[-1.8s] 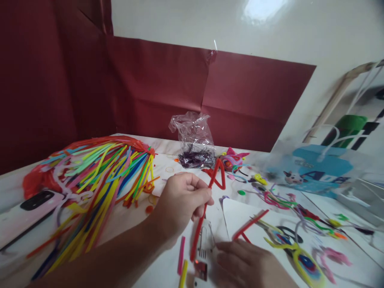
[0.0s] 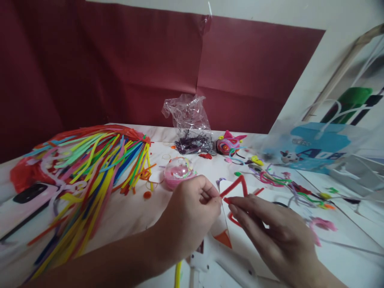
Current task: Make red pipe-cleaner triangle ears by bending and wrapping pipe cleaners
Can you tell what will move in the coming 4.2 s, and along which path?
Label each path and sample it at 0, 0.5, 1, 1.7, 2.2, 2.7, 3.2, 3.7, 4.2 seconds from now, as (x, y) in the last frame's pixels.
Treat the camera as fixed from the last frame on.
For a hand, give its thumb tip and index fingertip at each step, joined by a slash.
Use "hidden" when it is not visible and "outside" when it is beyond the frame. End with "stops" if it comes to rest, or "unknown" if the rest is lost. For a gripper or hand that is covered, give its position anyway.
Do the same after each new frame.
left hand: (217, 200)/(218, 203) (220, 202)/(221, 206) (220, 204)/(222, 206) (224, 207)/(222, 209) (225, 206)/(220, 208) (221, 206)/(220, 207) stops

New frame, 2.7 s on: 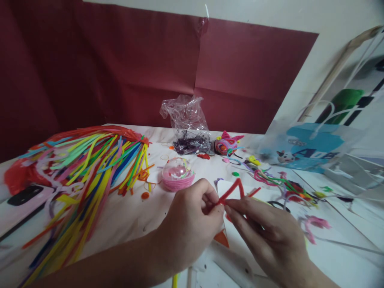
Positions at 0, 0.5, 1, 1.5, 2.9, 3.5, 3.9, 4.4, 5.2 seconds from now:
left hand: (219, 206)/(217, 207) (219, 207)/(217, 208) (217, 205)/(217, 208) (217, 204)/(217, 209) (216, 207)/(218, 209) (216, 210)/(218, 210) (215, 211)/(220, 211) (213, 206)/(217, 208) (211, 201)/(213, 204)
right hand: (232, 210)/(225, 214) (232, 211)/(225, 214) (231, 210)/(223, 215) (231, 210)/(222, 216) (230, 212)/(221, 219) (231, 213)/(221, 220) (229, 211)/(221, 219) (229, 211)/(222, 218) (229, 207)/(219, 204)

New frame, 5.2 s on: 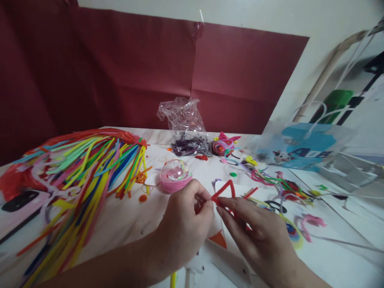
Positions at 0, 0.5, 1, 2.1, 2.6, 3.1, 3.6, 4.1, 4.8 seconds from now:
red pipe-cleaner triangle: (225, 191) (214, 180) (210, 180) (221, 172) (217, 181) (218, 183) stops
red pipe-cleaner triangle: (250, 194) (250, 194) (250, 194) (250, 194) (250, 194) (235, 220) hidden hidden hidden
left hand: (208, 202)/(209, 205) (200, 184)/(197, 184) (198, 182)/(193, 182) (197, 177)/(193, 182) (198, 181)/(196, 186) (199, 184)/(199, 198) (219, 208)/(216, 208) (224, 219)/(217, 220) (227, 214)/(220, 213)
right hand: (224, 208)/(214, 205) (228, 191)/(222, 193) (221, 193)/(224, 209) (232, 177)/(230, 181) (232, 188)/(232, 188) (238, 202)/(237, 205) (233, 203)/(228, 211) (234, 208)/(225, 215) (235, 210)/(228, 212)

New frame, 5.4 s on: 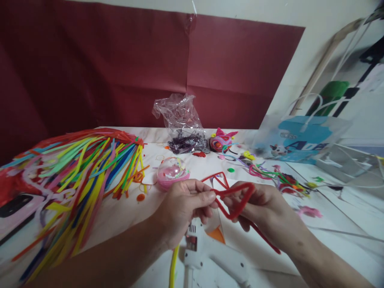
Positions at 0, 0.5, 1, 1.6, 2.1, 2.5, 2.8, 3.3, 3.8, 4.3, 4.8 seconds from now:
red pipe-cleaner triangle: (234, 201) (222, 187) (221, 184) (223, 184) (225, 189) (225, 182) (223, 183) (219, 186) (219, 185) (208, 180) (209, 189)
left hand: (218, 194)/(214, 198) (207, 186)/(205, 189) (207, 186)/(208, 192) (216, 199)/(216, 191) (212, 197)/(212, 202) (221, 200)/(219, 197) (219, 197)/(221, 201) (209, 190)/(205, 200) (215, 198)/(216, 202) (205, 187)/(200, 198) (207, 194)/(203, 202)
right hand: (222, 200)/(226, 212) (221, 204)/(210, 202) (218, 198)/(223, 215) (223, 194)/(234, 213) (222, 208)/(232, 219) (222, 195)/(237, 215) (217, 198)/(228, 219) (210, 200)/(220, 223) (212, 197)/(221, 221) (227, 197)/(218, 189) (222, 209)/(205, 200)

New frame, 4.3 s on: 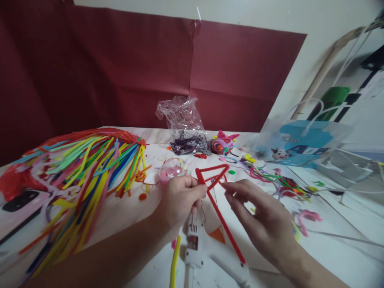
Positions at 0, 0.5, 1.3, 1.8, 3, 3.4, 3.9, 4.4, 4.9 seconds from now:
red pipe-cleaner triangle: (211, 179) (213, 188) (222, 201) (226, 206) (231, 205) (231, 205) (233, 209) (234, 214) (233, 222)
left hand: (207, 187)/(203, 197) (209, 194)/(205, 201) (212, 212)/(211, 217) (216, 219)/(217, 223) (221, 221)/(221, 224) (220, 217)/(218, 223) (219, 220)/(215, 227) (220, 224)/(216, 228) (230, 220)/(219, 225)
right hand: (229, 197)/(220, 189) (224, 209)/(207, 199) (228, 205)/(222, 207) (226, 208)/(225, 216) (226, 201)/(232, 202) (226, 201)/(226, 201) (226, 208)/(226, 212) (226, 202)/(231, 212) (220, 207)/(224, 216)

